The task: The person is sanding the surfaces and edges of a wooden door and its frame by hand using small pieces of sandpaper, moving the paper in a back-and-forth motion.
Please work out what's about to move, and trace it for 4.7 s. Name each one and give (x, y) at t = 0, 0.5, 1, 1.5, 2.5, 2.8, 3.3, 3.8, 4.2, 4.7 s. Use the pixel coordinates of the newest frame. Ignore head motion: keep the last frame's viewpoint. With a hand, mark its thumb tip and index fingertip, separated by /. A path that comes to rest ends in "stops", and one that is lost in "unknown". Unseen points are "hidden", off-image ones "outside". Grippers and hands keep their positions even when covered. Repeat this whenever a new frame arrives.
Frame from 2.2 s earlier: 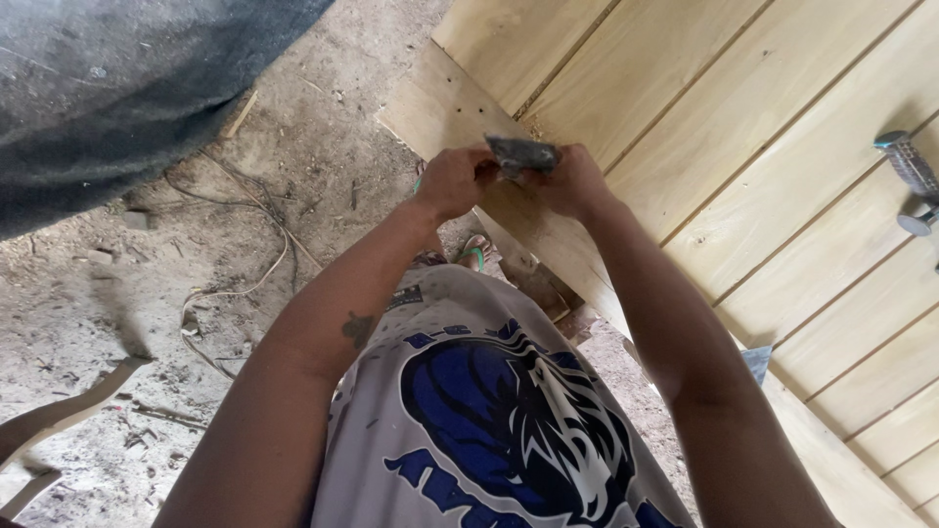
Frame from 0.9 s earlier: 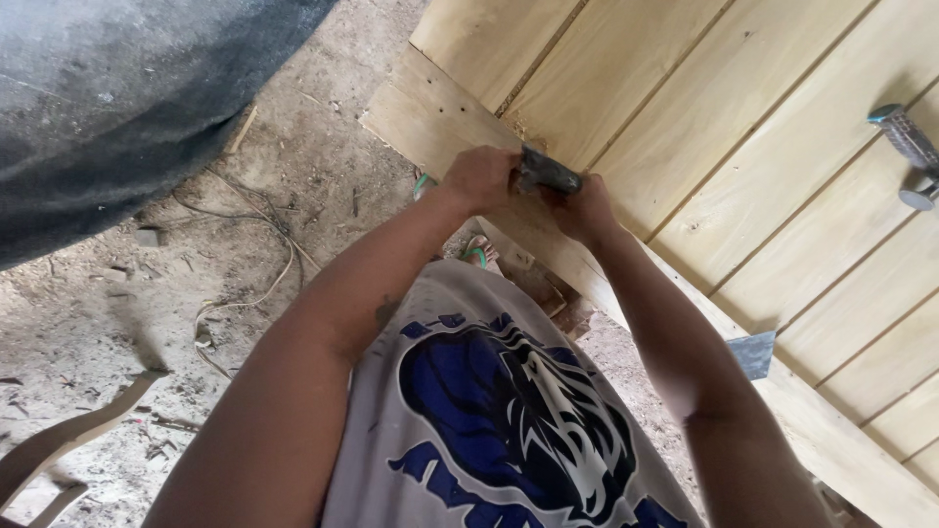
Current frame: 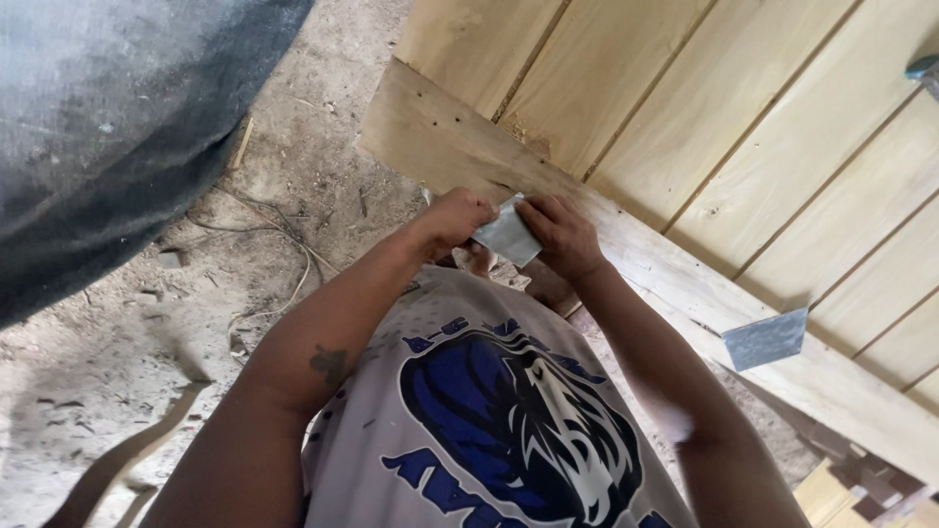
gray rectangular sanding sheet: (509, 233) (479, 226) (472, 222) (504, 233) (476, 224) (483, 230) (460, 219) (565, 171) (541, 149) (533, 164)
left hand: (498, 209)/(498, 225) (474, 201)/(463, 221) (459, 194)/(457, 208) (493, 209)/(484, 222) (472, 200)/(460, 209) (474, 210)/(461, 217) (447, 190)/(443, 200) (483, 195)/(492, 179) (473, 219)/(480, 208) (390, 294)/(390, 274)
right hand: (522, 239)/(519, 203) (491, 224)/(496, 191) (490, 216)/(487, 184) (521, 233)/(519, 200) (500, 212)/(498, 188) (501, 227)/(501, 194) (479, 204)/(477, 177) (547, 199)/(544, 199) (536, 181)/(535, 174) (526, 186)/(523, 188)

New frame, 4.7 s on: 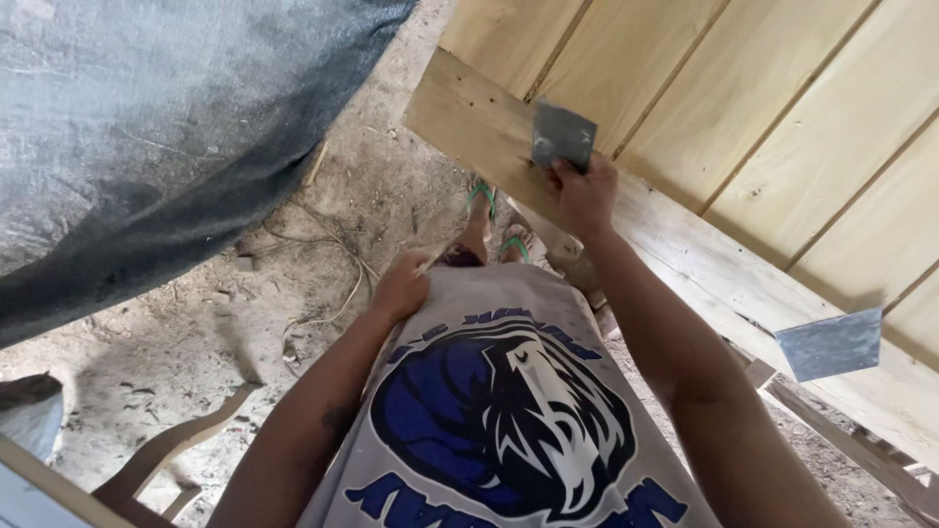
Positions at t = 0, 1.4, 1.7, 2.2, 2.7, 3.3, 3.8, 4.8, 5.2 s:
gray rectangular sanding sheet: (562, 138) (562, 142) (556, 143) (503, 146) (572, 133) (544, 147) (549, 146) (554, 184) (578, 138)
left hand: (422, 274)/(424, 257) (409, 233)/(410, 229) (391, 165)/(389, 166) (412, 71)/(426, 97) (415, 93)/(422, 108) (416, 79)/(427, 101) (416, 78)/(428, 99) stops
right hand: (555, 160)/(552, 163) (551, 165)/(549, 159) (548, 161)/(546, 154) (533, 154)/(533, 148) (569, 163)/(562, 156) (549, 159)/(544, 157) (558, 159)/(550, 154) (554, 212)/(553, 214) (572, 161)/(572, 157)

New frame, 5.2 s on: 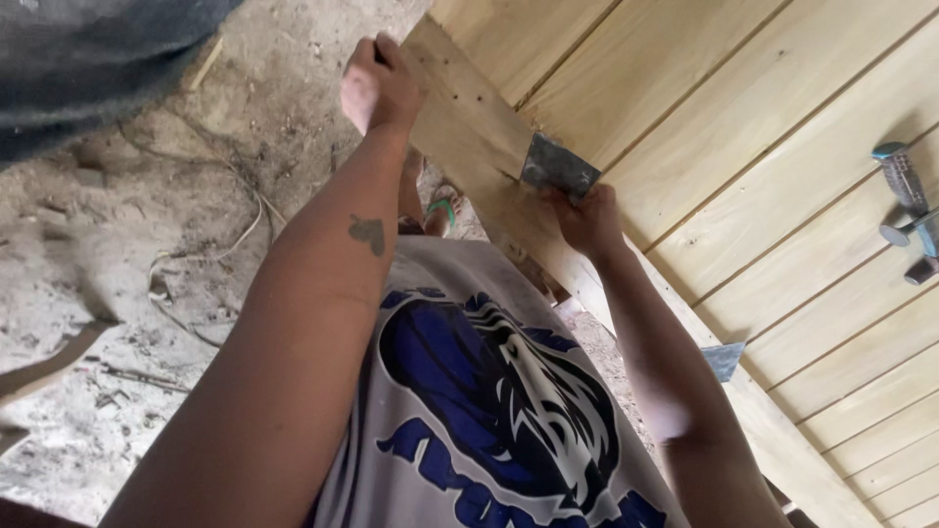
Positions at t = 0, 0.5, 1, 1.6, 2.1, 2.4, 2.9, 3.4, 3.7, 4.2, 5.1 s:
gray rectangular sanding sheet: (559, 167) (549, 179) (544, 176) (568, 179) (557, 188) (545, 188) (511, 223) (515, 217) (585, 198) (563, 185) (575, 178)
left hand: (384, 37)/(394, 65) (407, 86)/(381, 64) (491, 187)/(498, 160) (515, 199)/(518, 187) (496, 207)/(513, 190) (505, 204)/(515, 185) (498, 210)/(510, 203) (507, 197)/(507, 184) (509, 193)/(502, 185) (509, 188)/(527, 177) (492, 208)/(506, 192)
right hand: (549, 191)/(549, 185) (545, 198)/(547, 193) (550, 213)/(541, 202) (549, 206)/(547, 212) (554, 209)/(552, 207) (549, 206)/(549, 196) (524, 239)/(527, 212) (535, 216)/(547, 190) (560, 219)/(554, 215) (550, 208)/(543, 204) (549, 209)/(548, 211)

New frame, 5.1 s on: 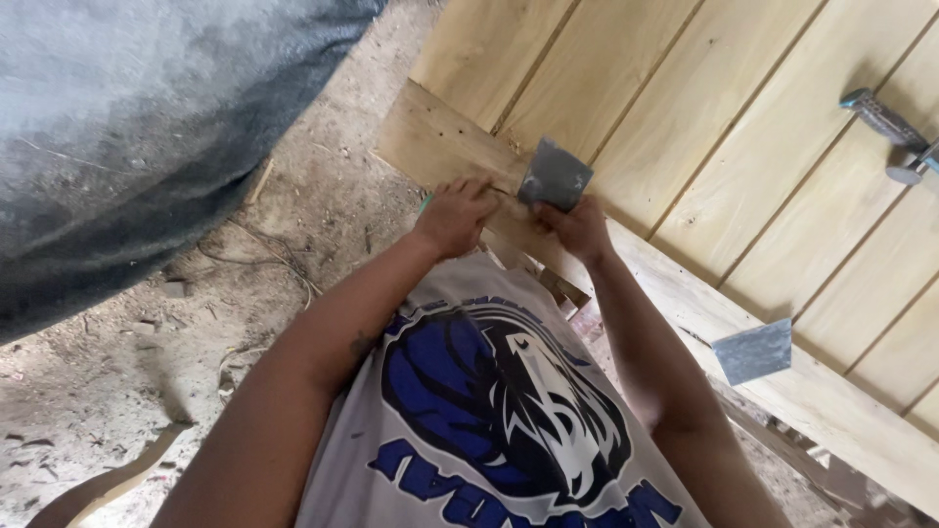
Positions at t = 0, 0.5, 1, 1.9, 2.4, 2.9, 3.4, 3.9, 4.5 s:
gray rectangular sanding sheet: (555, 176) (549, 174) (516, 163) (518, 229) (499, 223) (562, 171) (538, 180) (474, 167) (550, 187)
left hand: (487, 216)/(498, 201) (465, 244)/(476, 219) (416, 299)/(416, 285) (383, 289)/(381, 280) (348, 330)/(348, 327) (396, 247)/(395, 239) (475, 227)/(480, 222) (476, 225)/(473, 223) (503, 246)/(514, 206)
right hand: (538, 207)/(538, 211) (533, 200)/(532, 205) (521, 192)/(523, 199) (530, 235)/(525, 205) (516, 236)/(517, 205) (556, 174)/(557, 172) (529, 204)/(530, 201) (490, 209)/(503, 197) (542, 208)/(543, 200)

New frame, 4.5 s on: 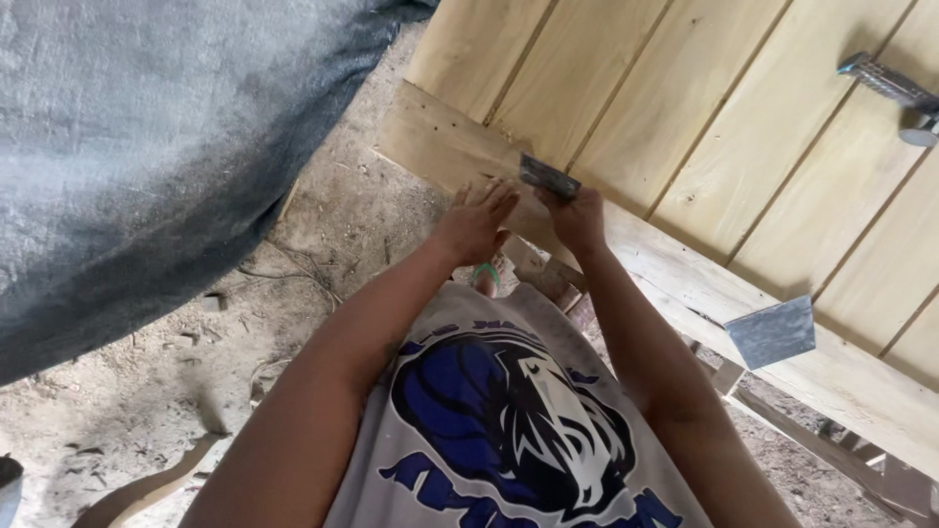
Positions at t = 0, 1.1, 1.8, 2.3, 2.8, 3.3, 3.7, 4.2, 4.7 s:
gray rectangular sanding sheet: (549, 176) (507, 207) (545, 156) (516, 169) (534, 177) (532, 178) (527, 174) (529, 210) (509, 174)
left hand: (505, 236)/(515, 197) (443, 215)/(456, 175) (493, 169)/(504, 154) (497, 176)/(488, 171) (502, 177)/(503, 176) (506, 173)/(506, 171) (499, 175)/(499, 174) (485, 188)/(491, 186) (471, 183)/(480, 158)
right hand: (543, 197)/(544, 190) (504, 211)/(511, 185) (537, 182)/(535, 180) (520, 178)/(516, 168) (530, 189)/(533, 180) (536, 197)/(533, 196) (530, 195)/(527, 195) (512, 230)/(509, 227) (517, 184)/(514, 176)

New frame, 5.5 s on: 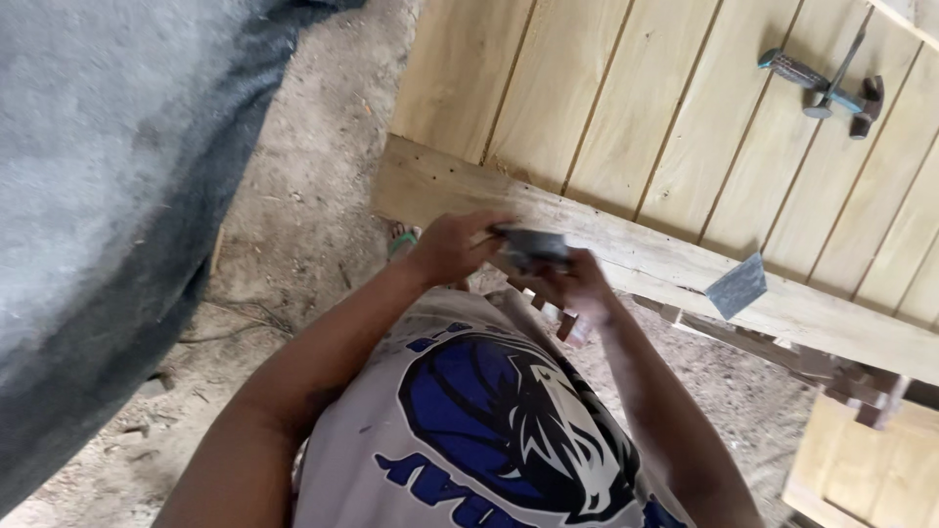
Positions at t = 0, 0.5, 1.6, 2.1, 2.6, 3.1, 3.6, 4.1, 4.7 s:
gray rectangular sanding sheet: (534, 246) (721, 320) (600, 244) (590, 276) (592, 287) stops
left hand: (499, 245)/(509, 216) (501, 336)/(490, 332) (585, 246)/(581, 244) (571, 275)/(581, 268) (596, 281)/(587, 272) (595, 283)/(588, 278) (596, 281)/(589, 275) (596, 282)/(591, 279) (594, 274)/(591, 270)
right hand: (533, 268)/(523, 264) (717, 325)/(705, 300) (609, 263)/(604, 257) (601, 290)/(593, 257) (603, 294)/(595, 263) (605, 289)/(596, 262) stops

